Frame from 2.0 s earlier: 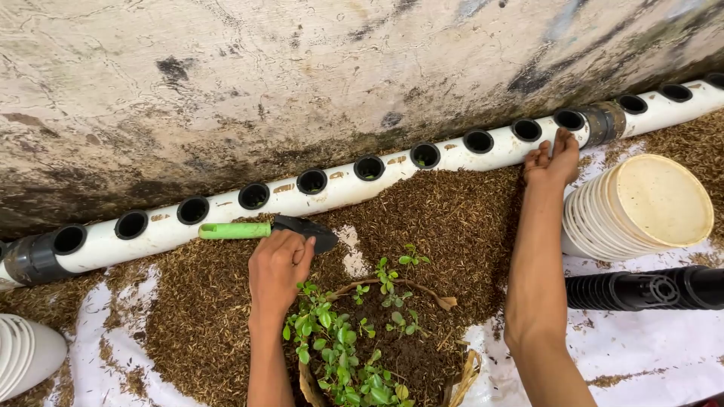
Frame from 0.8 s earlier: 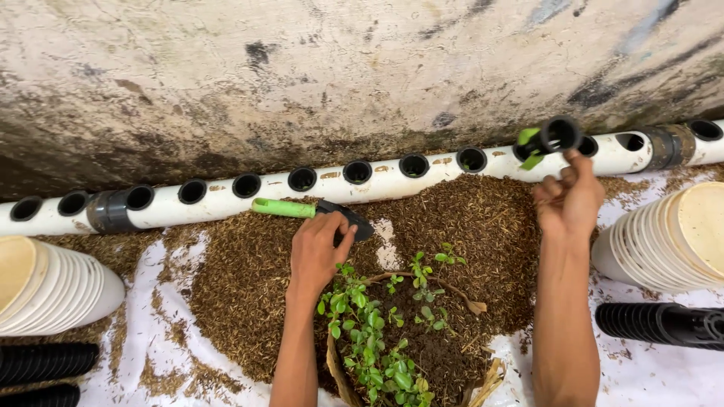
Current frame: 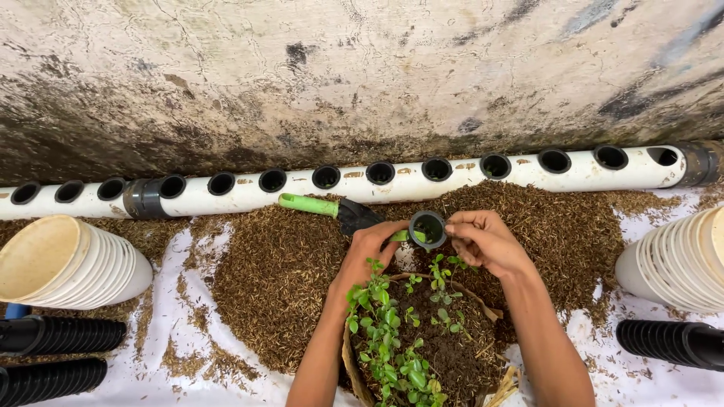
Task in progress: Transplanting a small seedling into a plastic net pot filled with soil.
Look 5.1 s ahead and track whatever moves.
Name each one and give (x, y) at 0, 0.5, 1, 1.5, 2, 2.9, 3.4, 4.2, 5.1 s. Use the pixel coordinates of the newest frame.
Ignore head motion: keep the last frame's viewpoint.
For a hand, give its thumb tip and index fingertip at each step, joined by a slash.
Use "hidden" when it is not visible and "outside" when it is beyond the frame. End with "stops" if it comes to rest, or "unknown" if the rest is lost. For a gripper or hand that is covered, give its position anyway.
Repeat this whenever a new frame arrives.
black plastic net pot: (427, 230) (429, 234) (420, 241) (415, 234) (415, 234) (421, 245) stops
left hand: (400, 246)/(410, 228) (413, 253)/(415, 216) (418, 254)/(417, 224) (418, 249)/(413, 215) (417, 248)/(418, 213) (423, 258)/(426, 220) (422, 259)/(425, 220) (421, 259)/(422, 221) (418, 257)/(424, 215)
right hand: (449, 229)/(446, 236) (450, 233)/(448, 240) (473, 215)/(469, 205) (490, 218)/(484, 208) (475, 222)/(473, 211) (442, 235)/(430, 223) (471, 218)/(475, 203) (444, 230)/(429, 222) (482, 219)/(483, 210)

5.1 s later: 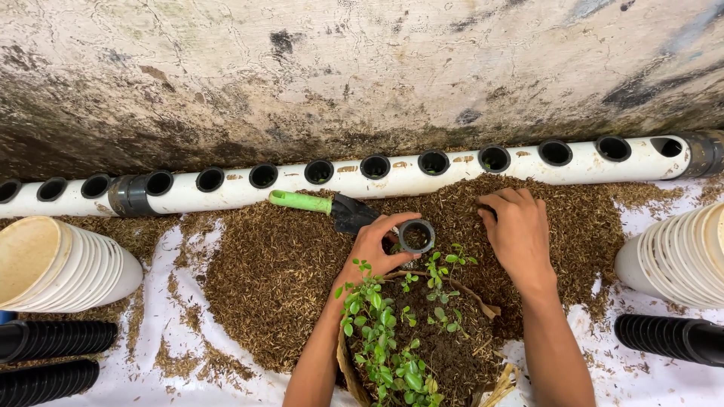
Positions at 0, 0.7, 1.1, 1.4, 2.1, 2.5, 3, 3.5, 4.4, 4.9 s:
right hand: (481, 212)/(482, 203) (444, 227)/(427, 219) (433, 234)/(418, 226) (453, 217)/(444, 206) (436, 227)/(422, 214) (456, 232)/(432, 239) (451, 235)/(423, 228) (444, 241)/(417, 237) (421, 266)/(414, 243) (426, 260)/(419, 244)

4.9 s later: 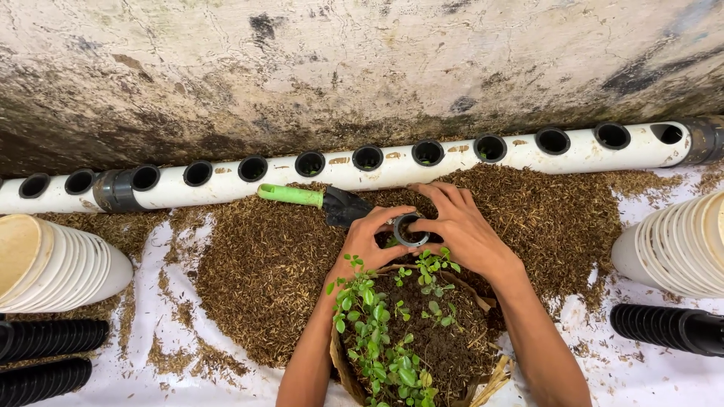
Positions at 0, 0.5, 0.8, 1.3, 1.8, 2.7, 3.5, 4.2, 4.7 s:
right hand: (420, 255)/(413, 239) (423, 243)/(406, 226) (467, 215)/(470, 192) (448, 211)/(442, 202) (437, 218)/(425, 209) (435, 224)/(417, 214) (434, 225)/(416, 215) (444, 235)/(417, 238) (435, 244)/(412, 240)

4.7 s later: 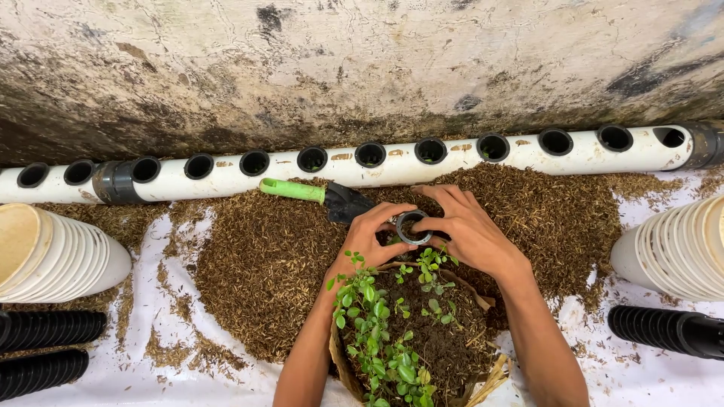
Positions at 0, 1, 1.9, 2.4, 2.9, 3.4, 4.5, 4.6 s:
left hand: (414, 244)/(417, 204) (414, 246)/(418, 207) (416, 246)/(415, 206) (414, 245)/(410, 207) (415, 247)/(415, 211) (411, 240)/(406, 228) stops
right hand: (436, 242)/(413, 237) (433, 249)/(415, 243) (446, 213)/(434, 206) (451, 223)/(421, 221) (462, 234)/(418, 235) (476, 204)/(467, 195) (480, 214)/(501, 247) (496, 201)/(509, 240)

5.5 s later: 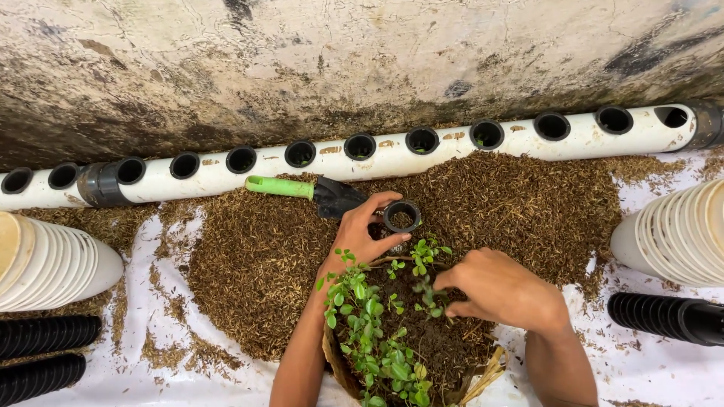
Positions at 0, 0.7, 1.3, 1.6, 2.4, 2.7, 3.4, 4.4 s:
small green seedling: (437, 309) (438, 306) (444, 308) (470, 303) (432, 225) (413, 212) (410, 213) (404, 224)
right hand: (447, 313)/(433, 285) (452, 306)/(423, 262) (461, 305)/(429, 254) (487, 305)/(461, 274) (440, 228)/(428, 219) (421, 217)/(408, 209) (419, 219)/(407, 212) (418, 231)/(407, 227)

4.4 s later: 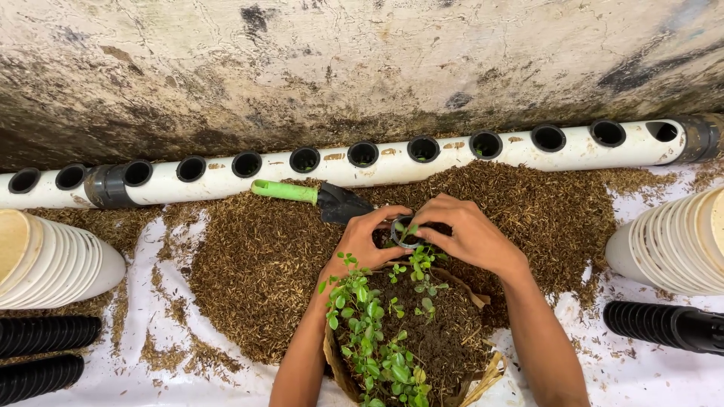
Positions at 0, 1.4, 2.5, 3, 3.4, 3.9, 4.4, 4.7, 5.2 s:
small green seedling: (406, 230) (408, 211) (407, 209) (403, 206) (403, 205) stops
right hand: (420, 237)/(409, 233) (416, 227)/(425, 212) (422, 227)/(423, 211) (479, 212)/(490, 191) (482, 211)/(477, 203) (428, 223)/(419, 210) (439, 228)/(416, 225) (429, 238)/(407, 235) (452, 221)/(445, 209)

